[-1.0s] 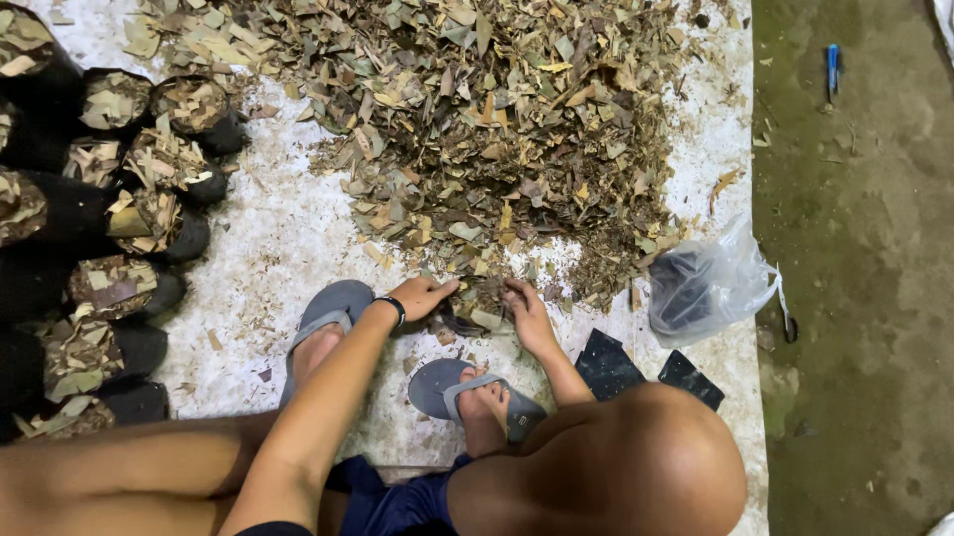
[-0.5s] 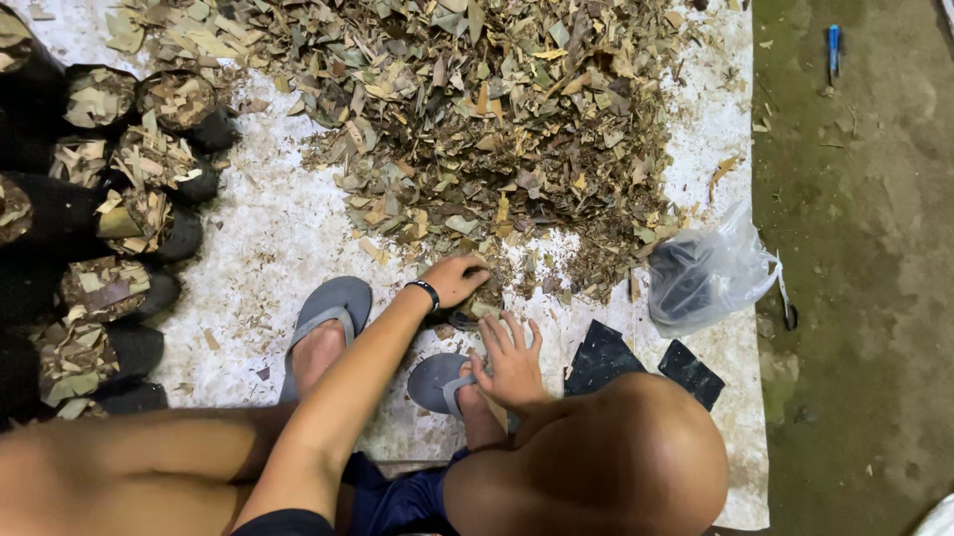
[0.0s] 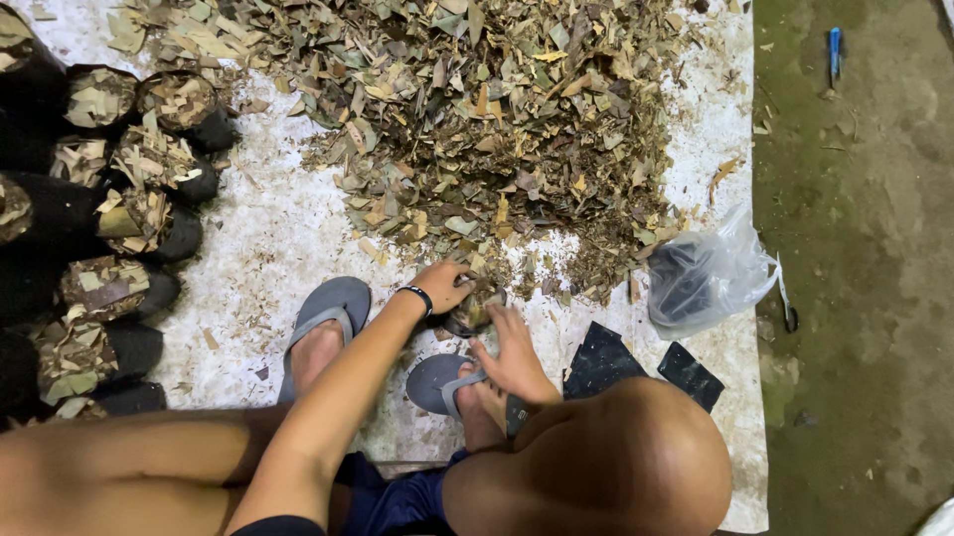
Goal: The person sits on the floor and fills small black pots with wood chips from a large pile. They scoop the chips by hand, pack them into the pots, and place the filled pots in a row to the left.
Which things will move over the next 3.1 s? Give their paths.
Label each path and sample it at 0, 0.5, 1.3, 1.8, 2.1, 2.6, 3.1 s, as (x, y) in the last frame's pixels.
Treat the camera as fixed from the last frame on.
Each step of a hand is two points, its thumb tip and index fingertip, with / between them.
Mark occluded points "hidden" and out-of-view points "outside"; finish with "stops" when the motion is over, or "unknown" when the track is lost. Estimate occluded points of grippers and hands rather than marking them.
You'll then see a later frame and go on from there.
left hand: (475, 287)/(473, 278) (470, 284)/(469, 278) (469, 286)/(471, 280) (472, 284)/(470, 279) (450, 275)/(451, 274) (445, 292)/(442, 291) (449, 289)/(446, 289)
right hand: (474, 343)/(490, 307) (465, 339)/(480, 301) (456, 333)/(476, 292) (455, 326)/(474, 291) (475, 316)/(481, 283) (451, 343)/(451, 300) (448, 338)/(453, 306)

